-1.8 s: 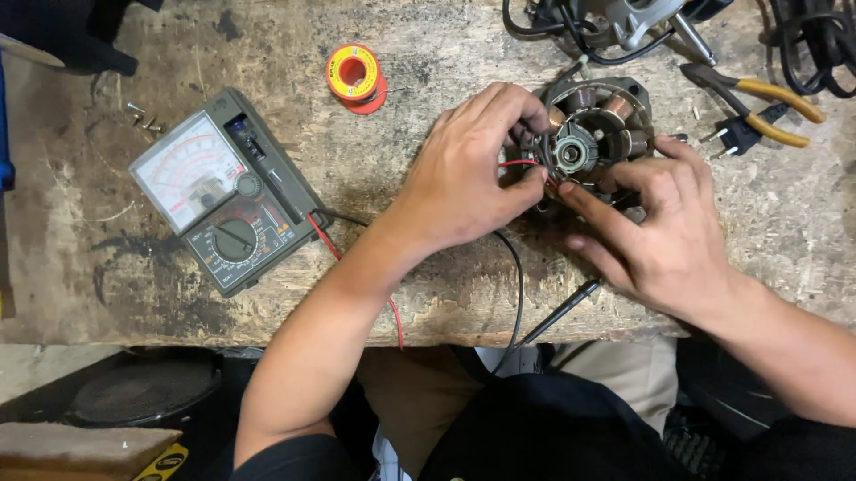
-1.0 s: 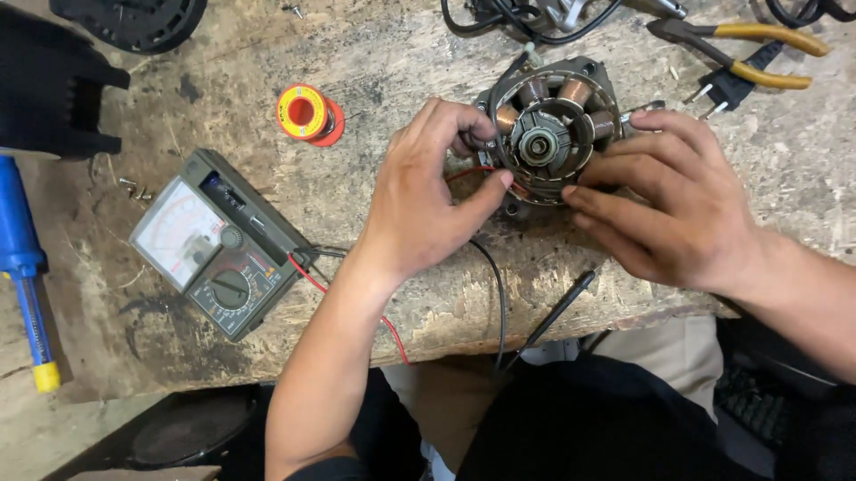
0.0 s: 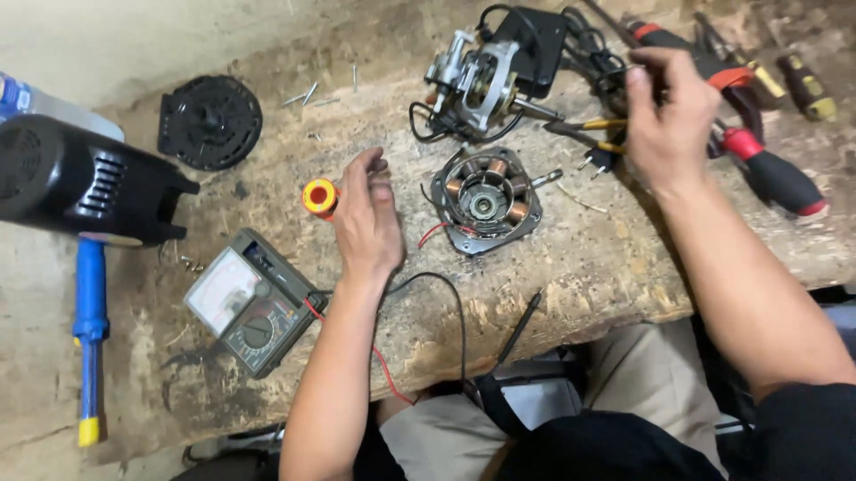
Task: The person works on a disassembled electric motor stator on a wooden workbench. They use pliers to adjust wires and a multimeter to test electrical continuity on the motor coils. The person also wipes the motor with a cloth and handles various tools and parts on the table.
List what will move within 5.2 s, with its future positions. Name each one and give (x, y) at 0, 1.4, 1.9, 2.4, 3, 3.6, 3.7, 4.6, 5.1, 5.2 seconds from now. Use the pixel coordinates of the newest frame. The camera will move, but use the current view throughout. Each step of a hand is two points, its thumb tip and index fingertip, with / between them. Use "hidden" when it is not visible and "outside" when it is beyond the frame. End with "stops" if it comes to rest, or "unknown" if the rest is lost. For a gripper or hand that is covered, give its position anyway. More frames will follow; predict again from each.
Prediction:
maroon patterned cloth: hidden hidden hidden hidden outside outside outside outside (591, 79) (571, 92)
left hand: (376, 187)/(379, 153) (411, 190)/(399, 161) (420, 193)/(412, 165) (421, 194)/(412, 164) (384, 175)/(386, 160) (403, 175)/(401, 156) (396, 173)/(408, 161) (409, 185)/(402, 134) (447, 246)/(425, 161) (444, 238)/(423, 160)
right hand: (638, 70)/(634, 58) (601, 95)/(609, 67) (605, 93)/(616, 92) (567, 112)/(566, 89) (619, 82)/(630, 99) (589, 96)/(592, 102) (589, 96)/(592, 101) outside (537, 118)/(528, 105) (486, 174)/(471, 162)

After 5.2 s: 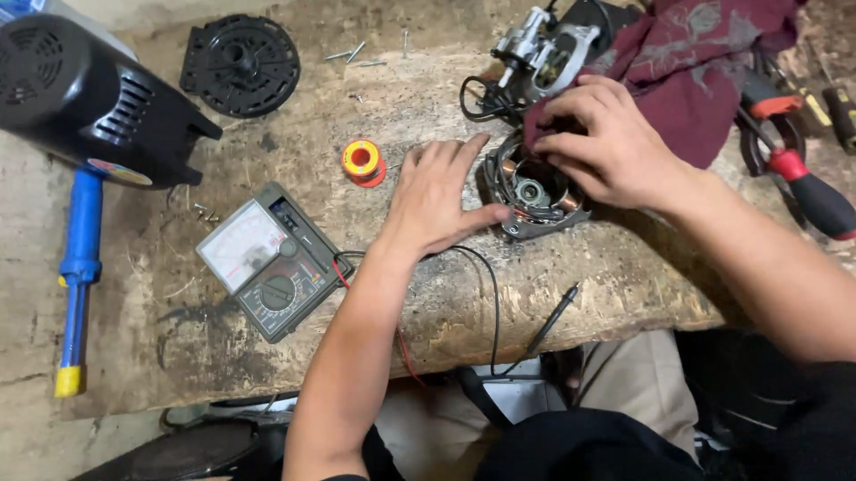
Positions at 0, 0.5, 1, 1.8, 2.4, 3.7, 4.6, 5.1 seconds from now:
maroon patterned cloth: (682, 73) (668, 64) (682, 57) (684, 73) (662, 87) (663, 62) (648, 100) (688, 67)
left hand: (506, 212)/(483, 132) (494, 187)/(476, 129) (493, 184)/(478, 131) (510, 180)/(483, 129) (548, 224)/(546, 174) (501, 185)/(485, 128) (493, 180)/(480, 124) (488, 182)/(478, 124)
right hand: (551, 154)/(539, 140) (537, 165)/(536, 141) (582, 120)/(576, 119) (613, 111)/(604, 113) (587, 195)/(589, 196) (604, 105)/(595, 103) (718, 33)/(708, 36) unknown

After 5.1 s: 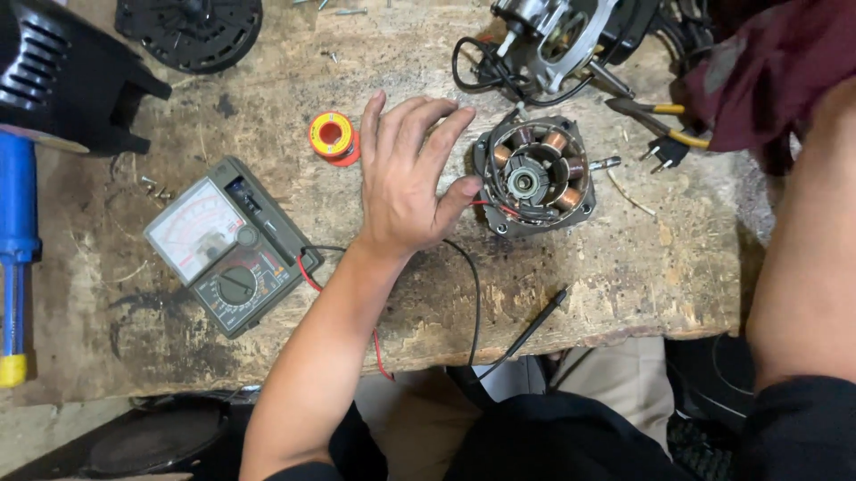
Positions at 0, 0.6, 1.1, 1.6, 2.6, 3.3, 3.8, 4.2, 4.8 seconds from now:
maroon patterned cloth: (729, 50) (790, 1) (722, 17) (720, 0) (707, 25) (710, 24) (708, 20) (705, 19) (770, 66)
left hand: (475, 187)/(468, 109) (428, 143)/(457, 131) (439, 135)/(448, 106) (403, 144)/(393, 57) (443, 137)/(446, 114) (471, 154)/(475, 141) (477, 156)/(476, 145) (478, 162)/(475, 159) (455, 160)/(470, 132)

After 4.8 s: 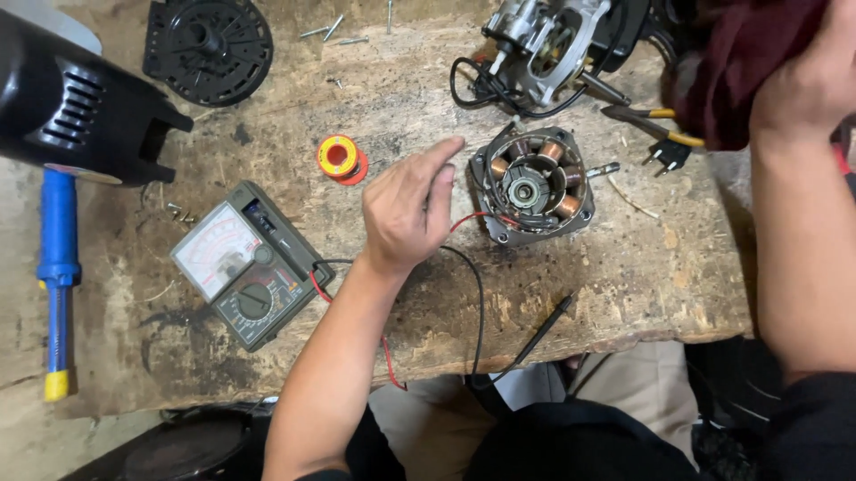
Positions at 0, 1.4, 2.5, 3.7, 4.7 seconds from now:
maroon patterned cloth: (749, 67) (696, 55) (700, 60) (692, 88) (690, 76)
left hand: (447, 173)/(460, 147) (462, 160)/(462, 145) (450, 155)/(461, 142) (462, 152)/(457, 128) (451, 151)/(457, 130)
right hand: outside/(755, 28) (565, 156)/(559, 144) (587, 133)/(574, 110) (611, 204)/(588, 187) (612, 156)/(599, 138)

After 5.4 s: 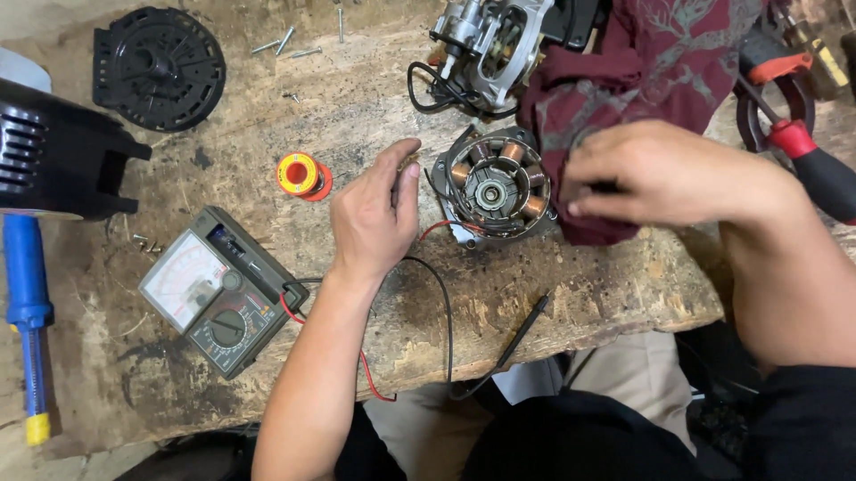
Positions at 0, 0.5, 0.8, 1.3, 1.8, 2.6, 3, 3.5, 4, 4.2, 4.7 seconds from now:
maroon patterned cloth: (642, 87) (634, 93) (635, 98) (623, 111) (606, 125) (635, 116) (633, 92) (586, 119) stops
left hand: (414, 164)/(416, 145) (417, 165)/(420, 147) (415, 163)/(415, 147) (409, 163)/(418, 146) (411, 167)/(417, 149) (402, 164)/(406, 143) (414, 171)/(412, 152) (399, 168)/(407, 144) (403, 170)/(409, 148) (401, 171)/(408, 146) (452, 219)/(430, 205)
right hand: (575, 216)/(577, 203) (582, 217)/(565, 205) (558, 242)/(550, 231) (537, 256)/(525, 247) (515, 254)/(503, 252) (612, 104)/(618, 101) (592, 106)/(612, 103) (546, 151)/(537, 147) (494, 247)/(481, 215) (495, 247)/(488, 216) (491, 244)/(491, 224)

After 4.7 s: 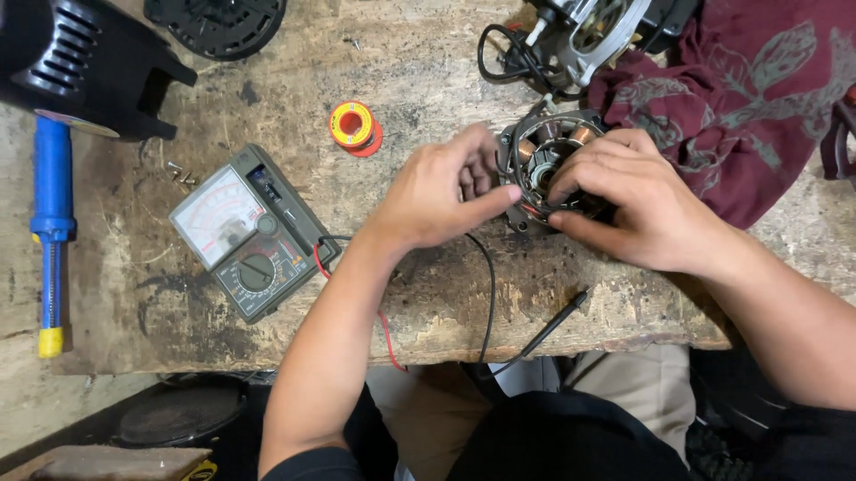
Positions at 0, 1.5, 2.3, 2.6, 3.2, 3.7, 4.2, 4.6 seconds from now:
left hand: (522, 194)/(491, 178) (504, 186)/(503, 172) (499, 188)/(500, 171) (507, 169)/(500, 155) (502, 180)/(499, 177) (495, 189)/(491, 197) (490, 183)/(496, 184) (493, 191)/(489, 187)
right hand: (551, 228)/(557, 207) (554, 216)/(525, 199) stops

